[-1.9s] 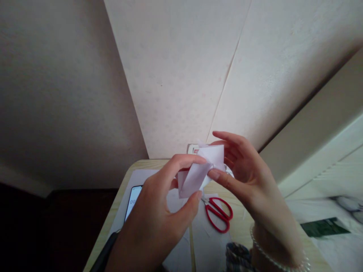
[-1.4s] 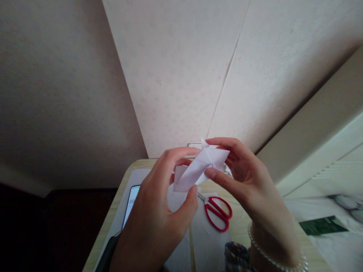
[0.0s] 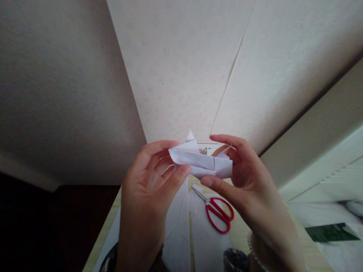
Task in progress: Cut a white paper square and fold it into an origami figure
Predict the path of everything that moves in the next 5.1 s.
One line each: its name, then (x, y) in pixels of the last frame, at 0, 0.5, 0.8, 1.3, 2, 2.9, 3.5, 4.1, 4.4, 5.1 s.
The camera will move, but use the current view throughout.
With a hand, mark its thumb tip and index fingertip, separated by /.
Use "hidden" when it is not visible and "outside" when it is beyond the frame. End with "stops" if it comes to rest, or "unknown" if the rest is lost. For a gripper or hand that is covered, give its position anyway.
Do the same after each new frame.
white folded origami paper: (201, 160) (201, 162) (202, 163) (203, 165) (213, 163) (215, 155) (214, 150) (214, 150) (208, 144) (211, 147)
left hand: (192, 161)/(179, 147) (192, 160)/(180, 147) (188, 163)/(185, 156) (187, 167)/(183, 162) (191, 172)/(189, 177) (200, 172)/(195, 180) (206, 181)/(203, 182) (208, 183)/(201, 184) (202, 172)/(196, 171) (202, 176)/(196, 177)
right hand: (199, 174)/(211, 140) (204, 166)/(211, 142) (206, 167)/(214, 141) (207, 169)/(215, 141) (215, 158)/(225, 139) (216, 156)/(220, 153) (216, 160)/(228, 136) (215, 158)/(230, 135) (214, 155)/(221, 144) (213, 170)/(228, 138)

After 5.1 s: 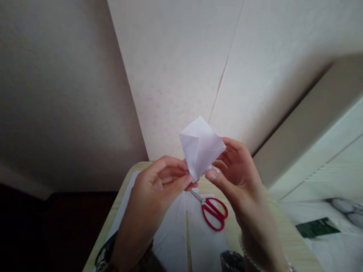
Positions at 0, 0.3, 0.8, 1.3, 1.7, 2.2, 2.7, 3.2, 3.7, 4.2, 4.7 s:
white folded origami paper: (201, 147) (252, 247) hidden hidden hidden hidden hidden hidden hidden hidden hidden
left hand: (195, 171)/(190, 172) (207, 221)/(222, 227) unknown

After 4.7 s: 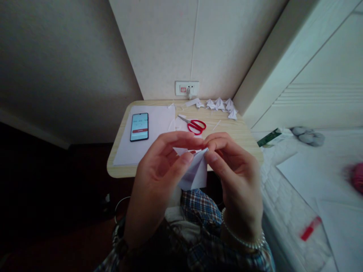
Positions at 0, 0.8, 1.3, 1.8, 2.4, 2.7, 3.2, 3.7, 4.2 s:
white folded origami paper: (195, 170) (192, 173) (192, 174) (193, 178) (193, 181) (194, 181) (193, 182) (195, 187) (194, 187)
left hand: (193, 150)/(196, 139) (207, 162)/(192, 153) (203, 162)/(192, 152) (204, 164)/(194, 148) (208, 162)/(195, 148) (207, 163)/(193, 149) (206, 161)/(192, 151) (209, 164)/(196, 152) (210, 166)/(197, 151)
right hand: (203, 150)/(206, 159) (199, 153)/(203, 163) (196, 155)/(200, 161) (198, 155)/(202, 163) (200, 156)/(205, 165) (200, 157)/(203, 167) (197, 158)/(202, 166) (202, 158)/(205, 169) (205, 164)/(206, 168)

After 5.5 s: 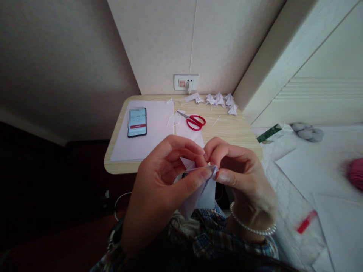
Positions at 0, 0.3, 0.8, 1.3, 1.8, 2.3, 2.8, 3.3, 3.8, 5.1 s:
white folded origami paper: (200, 190) (198, 189) (199, 189) (198, 190) (198, 190) (194, 186) (195, 185) (192, 179) (194, 171) (196, 168)
left hand: (217, 175)/(205, 160) (214, 168)/(203, 161) (217, 172)/(204, 161) (213, 170)/(202, 155) (214, 172)/(200, 158) (209, 168)/(197, 158) (206, 166)/(196, 154) (206, 163)/(193, 149) (207, 164)/(192, 137) (207, 160)/(190, 141)
right hand: (210, 175)/(213, 175) (208, 175)/(212, 175) (207, 173)/(212, 175) (207, 171)/(211, 175) (208, 168)/(211, 172) (205, 163)/(206, 170) (204, 164)/(209, 170) (201, 160)/(204, 163) (206, 150)/(209, 157) (204, 149)/(205, 154)

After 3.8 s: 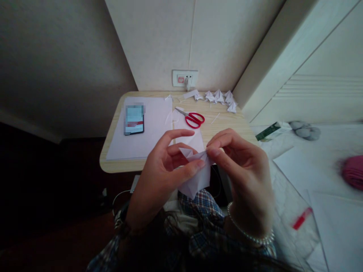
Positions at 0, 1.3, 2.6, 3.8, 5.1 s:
white folded origami paper: (195, 171) (196, 167) (195, 161) (185, 149) (199, 141)
left hand: (208, 163)/(192, 135) (208, 159)/(190, 138) (205, 163)/(197, 159) (191, 148)/(185, 138) (196, 161)/(195, 147)
right hand: (207, 148)/(210, 156) (205, 147)/(206, 152) (204, 147)/(206, 147) (189, 159)/(195, 163) (193, 152)/(202, 159)

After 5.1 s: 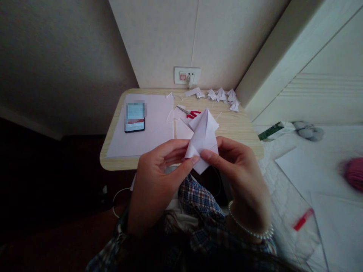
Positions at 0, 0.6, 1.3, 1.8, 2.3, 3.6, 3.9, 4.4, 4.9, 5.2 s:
white folded origami paper: (202, 141) (203, 137) (203, 139) (200, 139) (193, 143) hidden hidden hidden (180, 154) (184, 151)
left hand: (199, 161)/(199, 147) (201, 159)/(201, 145) (195, 148)/(194, 145) (194, 146)/(192, 148) (193, 143)/(186, 148) unknown
right hand: (197, 152)/(205, 159) (198, 149)/(203, 157) (195, 155)/(202, 158) (194, 155)/(201, 159) (191, 155)/(196, 160) outside unknown

